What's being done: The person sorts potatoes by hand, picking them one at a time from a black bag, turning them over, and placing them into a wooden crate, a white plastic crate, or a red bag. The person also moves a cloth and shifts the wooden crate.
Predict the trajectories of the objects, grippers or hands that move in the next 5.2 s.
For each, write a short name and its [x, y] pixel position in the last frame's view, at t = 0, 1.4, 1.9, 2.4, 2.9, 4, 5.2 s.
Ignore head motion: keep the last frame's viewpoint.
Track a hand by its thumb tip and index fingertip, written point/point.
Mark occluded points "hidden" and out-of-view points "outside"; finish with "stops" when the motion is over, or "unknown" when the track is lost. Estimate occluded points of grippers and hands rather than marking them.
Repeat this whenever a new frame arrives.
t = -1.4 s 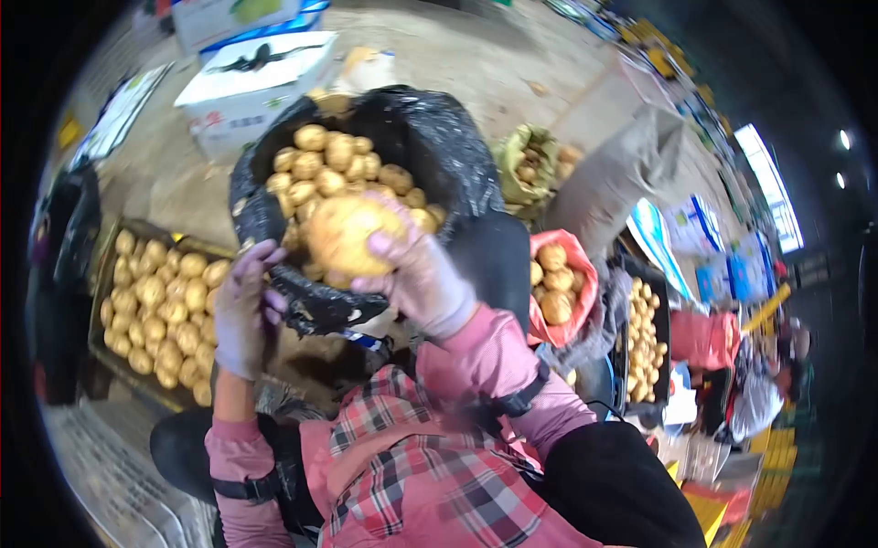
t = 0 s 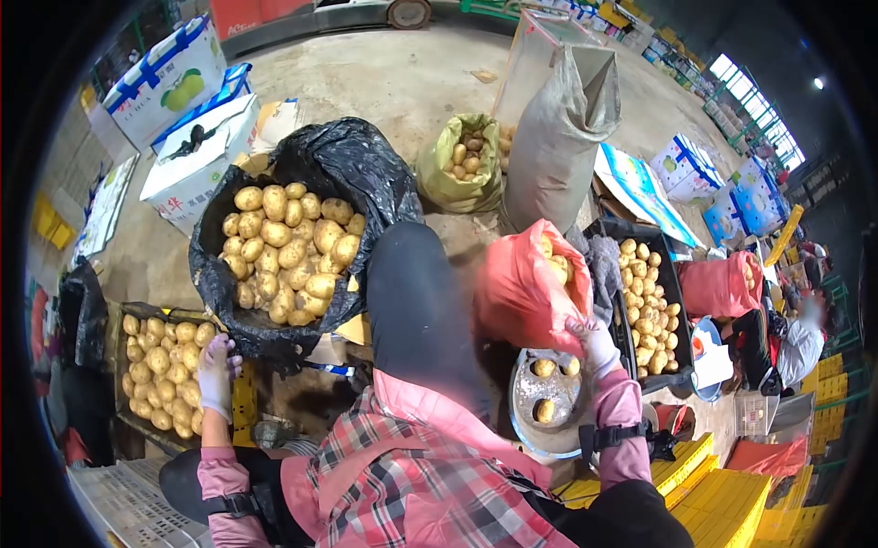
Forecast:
red bag of potatoes: [534, 288] [482, 279] stops
large yellow potato: hidden hidden hidden [206, 319] [210, 339] [188, 354] [129, 353]
left hand: [219, 341]/[224, 336] [215, 318]/[221, 314] [209, 314]/[216, 304] [210, 335]/[212, 305] [199, 336]/[204, 320] [200, 376]/[171, 335] [131, 346]/[123, 352]
right hand: [564, 316]/[558, 319] [507, 150]/[505, 143] [341, 268]/[342, 254] [203, 325]/[202, 293] [200, 326]/[204, 310] [194, 332]/[193, 318] [259, 346]/[258, 319]

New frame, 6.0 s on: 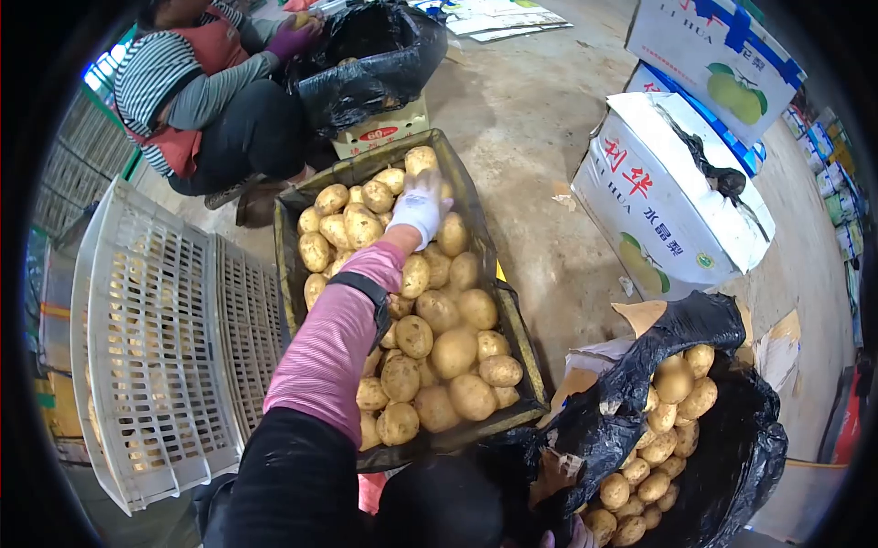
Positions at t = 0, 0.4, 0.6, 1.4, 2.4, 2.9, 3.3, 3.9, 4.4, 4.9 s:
dark mesh crate liner with potatoes: [409, 301] [409, 301] [409, 301] [409, 301] [409, 301] [409, 301] [394, 320] [403, 310] stops
left hand: [445, 201]/[431, 170] [448, 183]/[426, 158] [445, 167]/[425, 151] [363, 326]/[360, 311] outside/[336, 541] [330, 442]/[343, 439] [328, 460]/[329, 464] [317, 459]/[320, 459] [324, 464]/[329, 466] [326, 464]/[331, 464]
right hand: [550, 530]/[578, 514] [550, 532]/[580, 514] [550, 528]/[577, 512] [548, 540]/[579, 516] outside outside/[591, 536] [473, 469]/[480, 458] [533, 416]/[532, 417] [544, 422]/[537, 426] [516, 369]/[561, 344]

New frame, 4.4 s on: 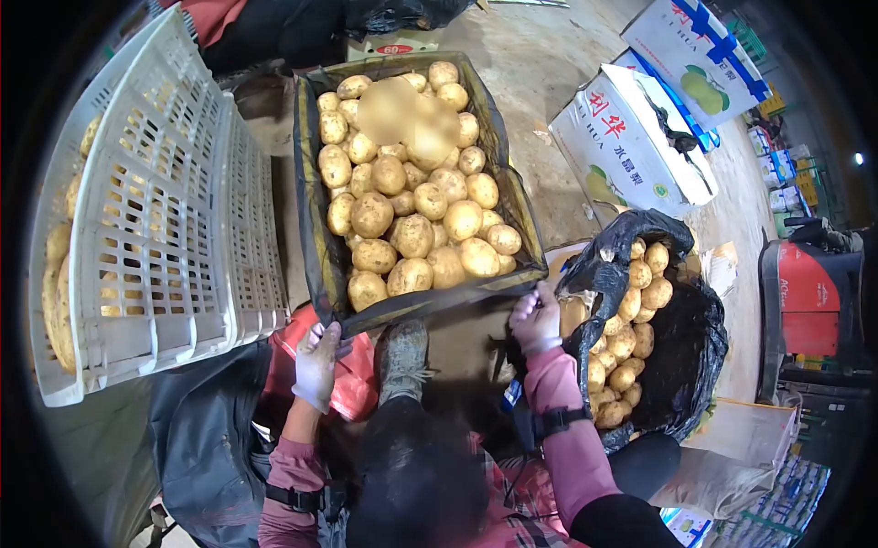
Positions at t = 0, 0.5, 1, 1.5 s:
left hand: [333, 326]/[336, 329] [334, 326]/[339, 327] [301, 321]/[301, 315] [440, 297]/[445, 286]
right hand: [543, 285]/[537, 288] [523, 232]/[554, 224] [530, 250]/[532, 253] [546, 221]/[550, 213]

